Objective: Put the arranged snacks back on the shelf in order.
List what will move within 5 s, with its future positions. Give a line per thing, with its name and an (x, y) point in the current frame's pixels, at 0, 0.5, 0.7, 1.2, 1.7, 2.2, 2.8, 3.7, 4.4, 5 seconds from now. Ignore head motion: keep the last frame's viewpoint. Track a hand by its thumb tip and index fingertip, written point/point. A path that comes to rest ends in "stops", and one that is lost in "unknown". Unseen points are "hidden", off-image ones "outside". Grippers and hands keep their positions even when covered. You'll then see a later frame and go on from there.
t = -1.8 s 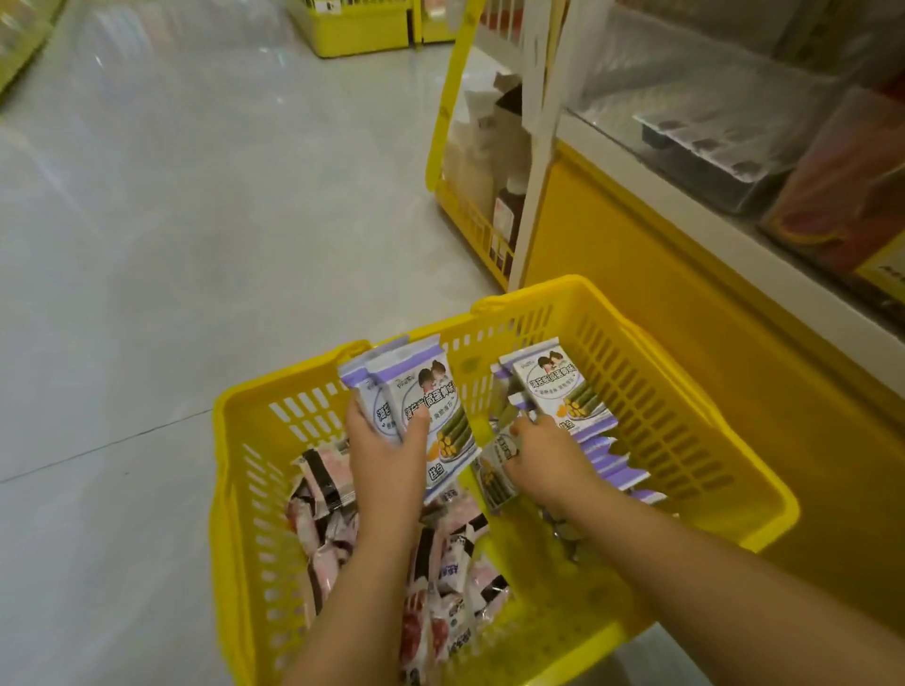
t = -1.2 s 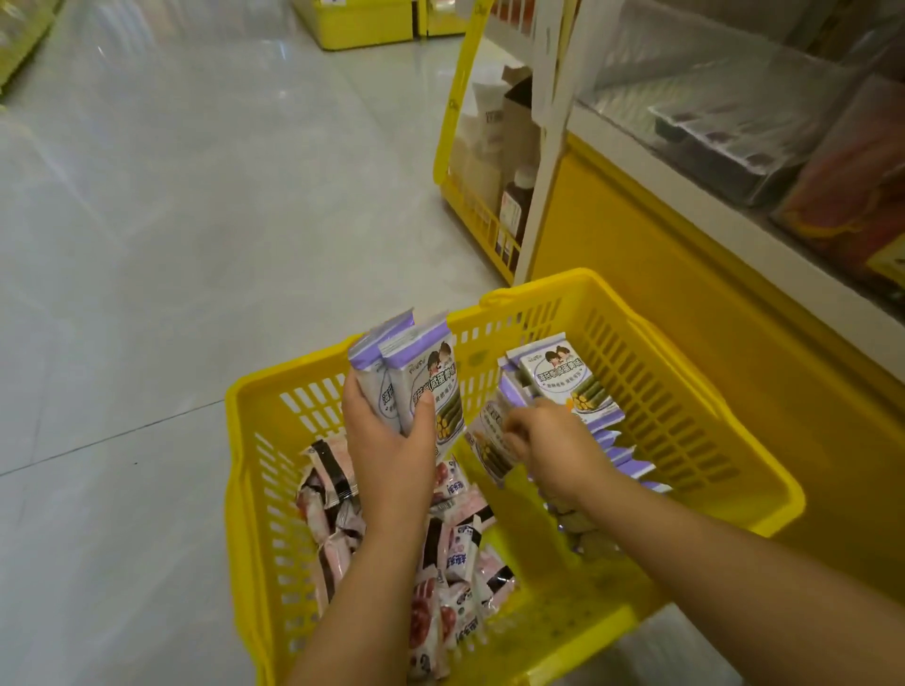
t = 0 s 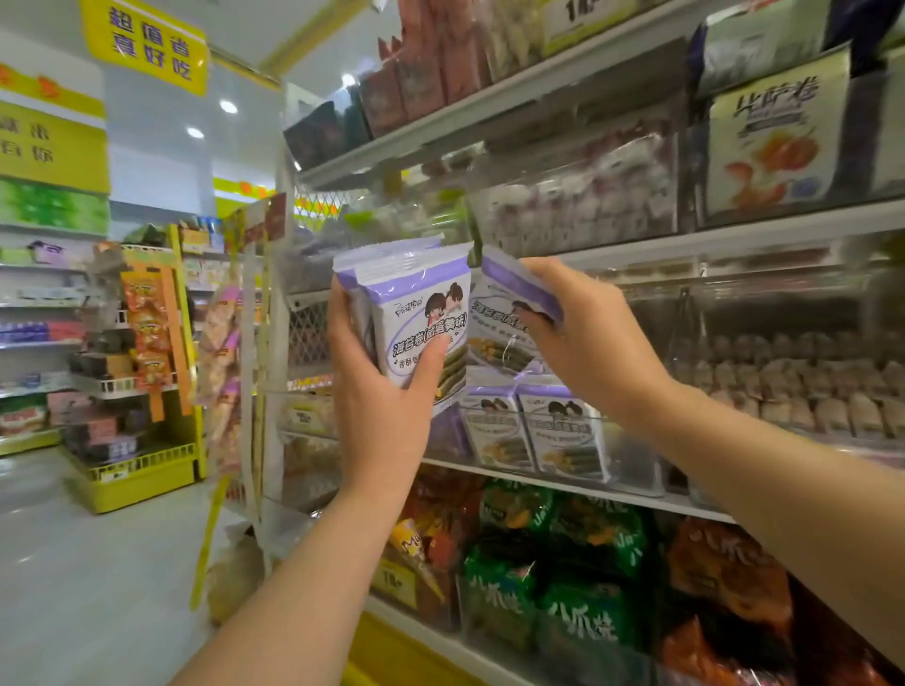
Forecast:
bunch of purple and white seaweed roll packets: (414, 325) (492, 327) (488, 340) (510, 340) (606, 252) (568, 340) hidden hidden hidden hidden
purple and white seaweed roll packet: (506, 314) (572, 355) (556, 361) hidden hidden hidden hidden hidden hidden hidden
left hand: (441, 340)/(342, 282) (511, 335)/(434, 291) (509, 345)/(434, 305) (528, 341)/(486, 292) (595, 274)/(588, 235) (555, 355)/(567, 355) (449, 390)/(463, 385) outside outside outside
right hand: (518, 310)/(502, 272) (601, 352)/(579, 334) (579, 363)/(563, 357) (551, 296)/(541, 261) (606, 273)/(607, 211) (574, 358)/(588, 344) (463, 353)/(458, 351) outside outside outside

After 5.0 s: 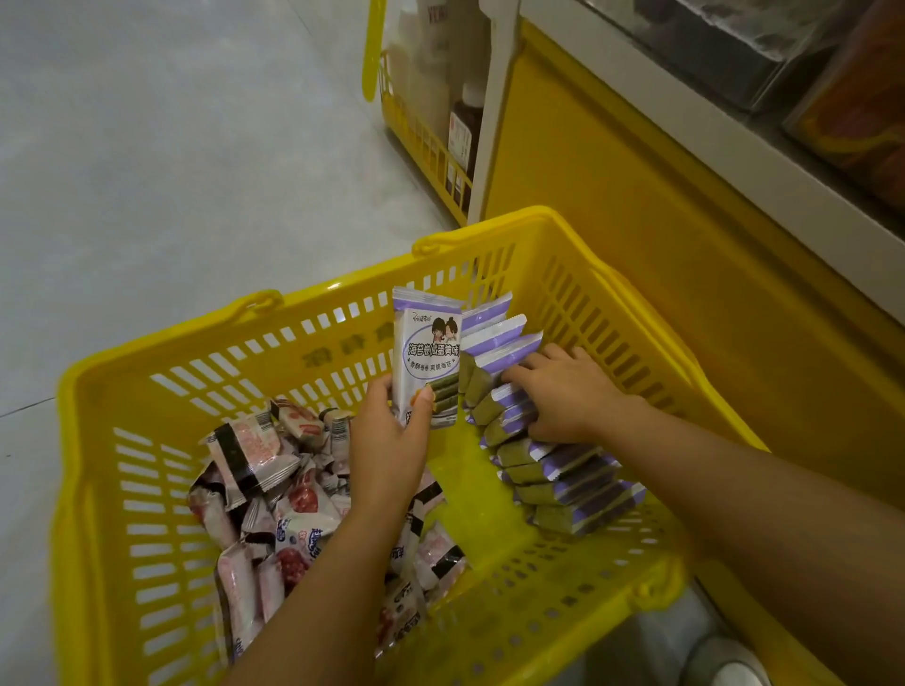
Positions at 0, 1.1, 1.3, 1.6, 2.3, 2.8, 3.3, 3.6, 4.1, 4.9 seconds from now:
bunch of purple and white seaweed roll packets: (428, 356) outside hidden outside hidden (798, 164) outside hidden hidden hidden

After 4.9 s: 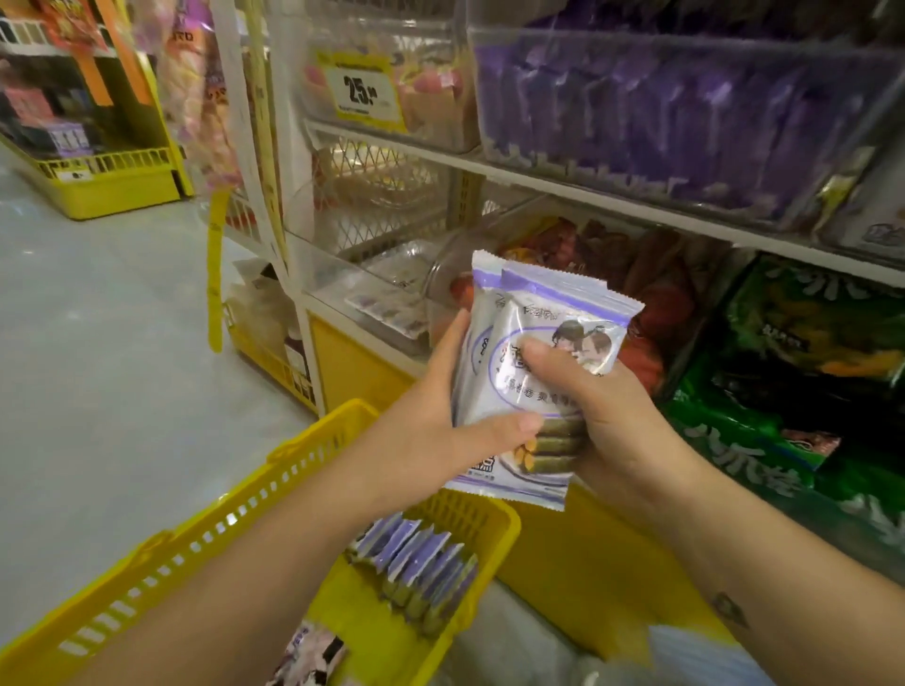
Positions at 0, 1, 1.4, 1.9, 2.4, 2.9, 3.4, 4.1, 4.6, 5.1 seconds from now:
bunch of purple and white seaweed roll packets: (534, 379) hidden hidden outside outside hidden hidden hidden hidden hidden

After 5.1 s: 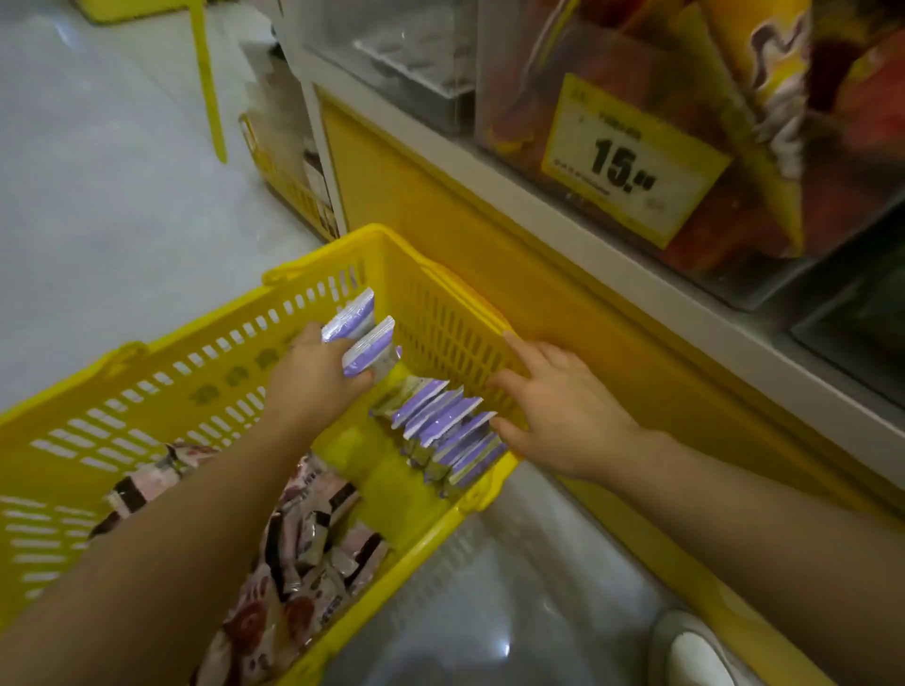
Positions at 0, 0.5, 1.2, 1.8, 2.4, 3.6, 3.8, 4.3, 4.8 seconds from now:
bunch of purple and white seaweed roll packets: (361, 339) (431, 316) (837, 232) (850, 217) hidden hidden hidden hidden hidden
left hand: (369, 370)/(352, 348) (432, 396)/(347, 353) unknown
right hand: (490, 420)/(486, 383) (434, 476)/(448, 216) unknown

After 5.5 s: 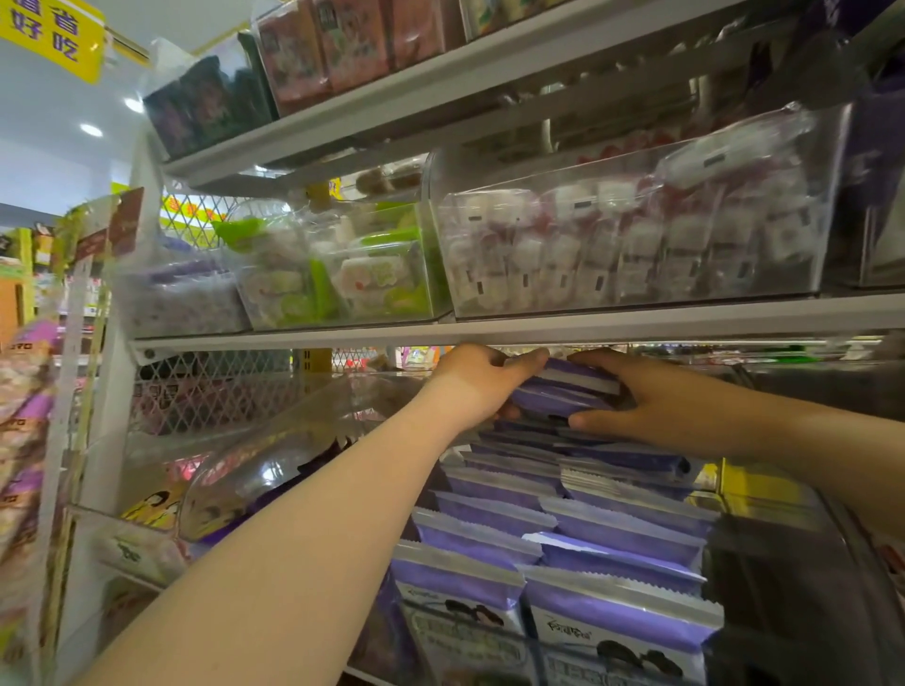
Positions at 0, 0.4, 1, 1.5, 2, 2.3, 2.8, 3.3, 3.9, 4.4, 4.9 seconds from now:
bunch of purple and white seaweed roll packets: (561, 388) (538, 397) (525, 413) hidden hidden hidden hidden hidden hidden hidden hidden
left hand: (548, 349)/(530, 382) (511, 411)/(510, 366) (487, 425)/(497, 426) outside/(267, 662) outside outside outside outside outside outside outside
right hand: (562, 419)/(544, 364) (557, 403)/(541, 360) (550, 412)/(523, 388) outside outside outside outside outside outside outside outside

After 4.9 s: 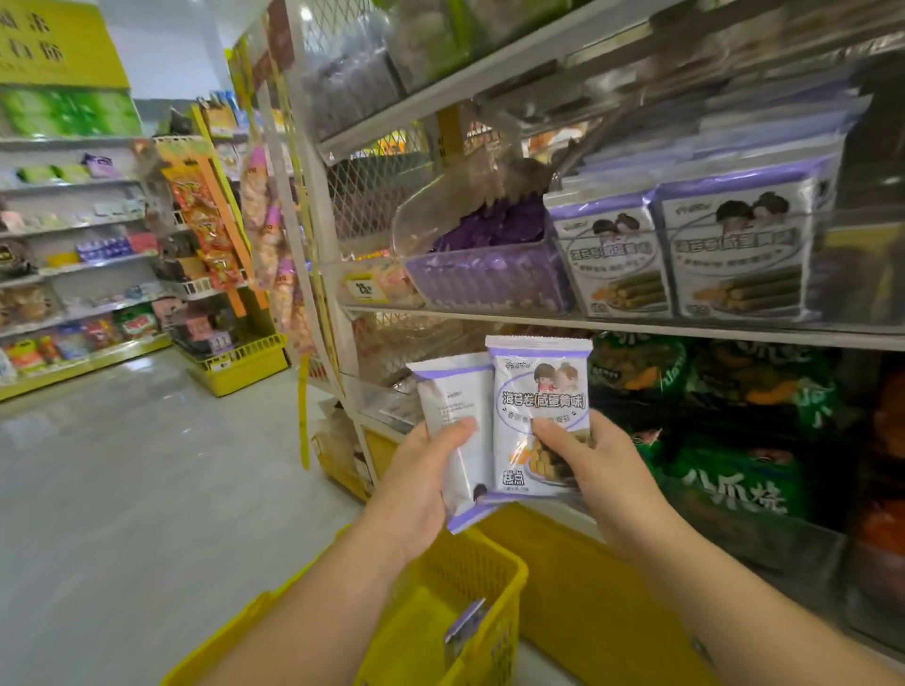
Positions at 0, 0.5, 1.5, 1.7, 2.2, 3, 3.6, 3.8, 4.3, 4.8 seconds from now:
bunch of purple and white seaweed roll packets: (509, 424) (524, 416) outside outside outside (835, 15) (784, 69) (779, 77) (759, 61) hidden
left hand: (476, 421)/(485, 404) (516, 425)/(495, 368) (893, 72)/outside outside outside (843, 67)/(797, 43) (822, 81)/(783, 78) (793, 96)/(766, 87) (759, 95)/(738, 96) (547, 297)/(559, 279)
right hand: (532, 422)/(531, 413) (540, 411)/(538, 384) outside outside outside (832, 57)/(823, 12) (819, 83)/(797, 82) (816, 80)/(801, 76) (784, 51)/(784, 33) (575, 299)/(554, 286)

